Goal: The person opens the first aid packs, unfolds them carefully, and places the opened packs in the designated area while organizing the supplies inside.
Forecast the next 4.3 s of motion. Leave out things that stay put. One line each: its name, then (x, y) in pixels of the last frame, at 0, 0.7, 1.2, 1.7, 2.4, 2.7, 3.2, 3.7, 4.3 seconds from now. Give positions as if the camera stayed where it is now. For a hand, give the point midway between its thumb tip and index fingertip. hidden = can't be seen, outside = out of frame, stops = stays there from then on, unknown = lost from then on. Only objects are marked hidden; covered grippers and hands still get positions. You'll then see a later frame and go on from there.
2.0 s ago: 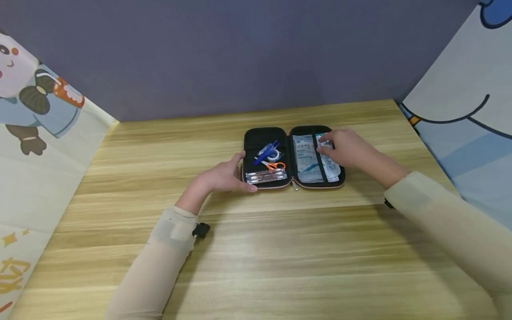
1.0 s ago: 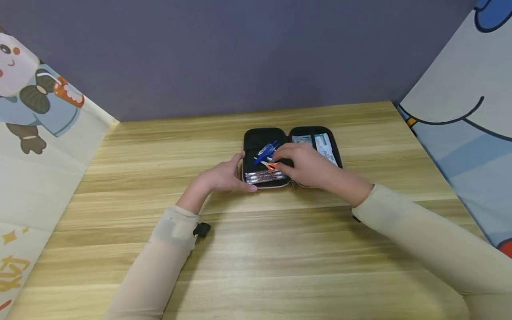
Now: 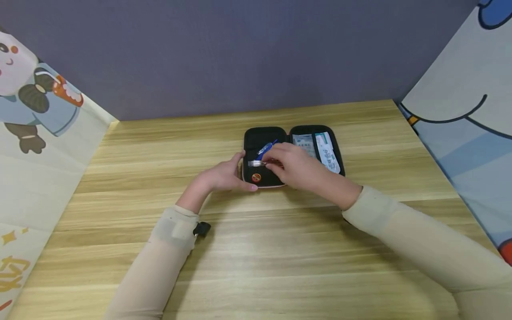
clear packet of cotton swabs: (262, 164) (323, 122) (333, 129) (330, 135) (321, 134) (318, 135) (314, 134) stops
right hand: (267, 165) (324, 124) (337, 128) (332, 135) (328, 132) (332, 133) (325, 133) (324, 130) (337, 158)

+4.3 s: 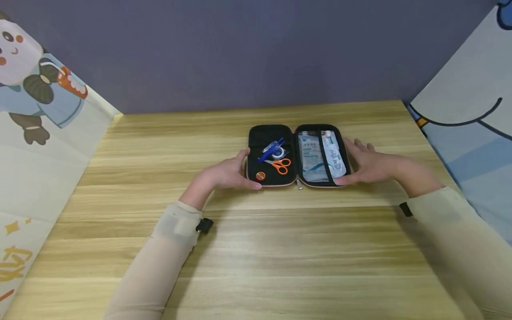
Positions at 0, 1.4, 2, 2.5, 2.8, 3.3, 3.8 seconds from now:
blue plastic tweezers: (271, 150) (275, 148) (278, 149) (278, 137) (279, 140) (278, 149) (275, 149)
left hand: (257, 166) (282, 149) (285, 150) (283, 130) (280, 137) (273, 151) (265, 151)

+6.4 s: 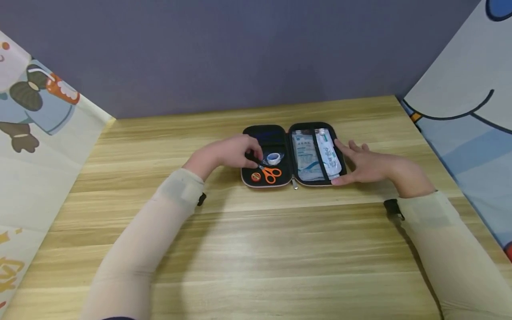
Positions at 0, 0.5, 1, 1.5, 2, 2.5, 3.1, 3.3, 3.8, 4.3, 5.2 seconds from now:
orange-handled scissors: (267, 172) (265, 171) (268, 142) (267, 147) (268, 148) (270, 146) (271, 146) (272, 147) (273, 139) stops
left hand: (260, 162) (255, 165) (256, 141) (256, 147) (256, 149) (258, 145) (266, 145) (268, 145) (273, 145) (267, 140) (277, 149)

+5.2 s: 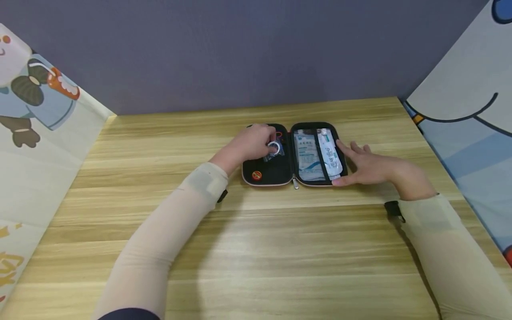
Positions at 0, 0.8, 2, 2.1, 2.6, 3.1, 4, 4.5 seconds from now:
white tape roll in clear wrapper: (274, 148) (277, 160) (275, 171) stops
small round orange tin: (257, 175) (257, 175) (257, 175) (257, 175) (257, 175) (260, 164) (260, 158) (260, 160)
left hand: (279, 148) (276, 157) (284, 162) (284, 160) (260, 173) (263, 163) (261, 158) (262, 159)

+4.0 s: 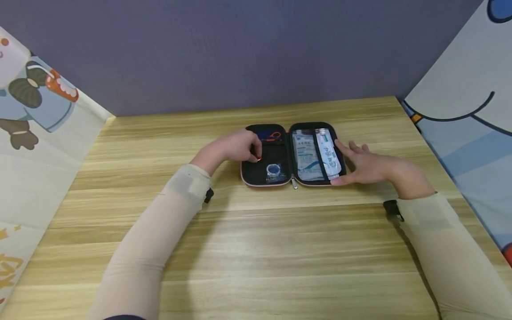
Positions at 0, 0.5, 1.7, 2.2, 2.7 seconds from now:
small round orange tin: (258, 158) (259, 160) (254, 175) stops
left hand: (260, 159) (261, 159) (260, 167) stops

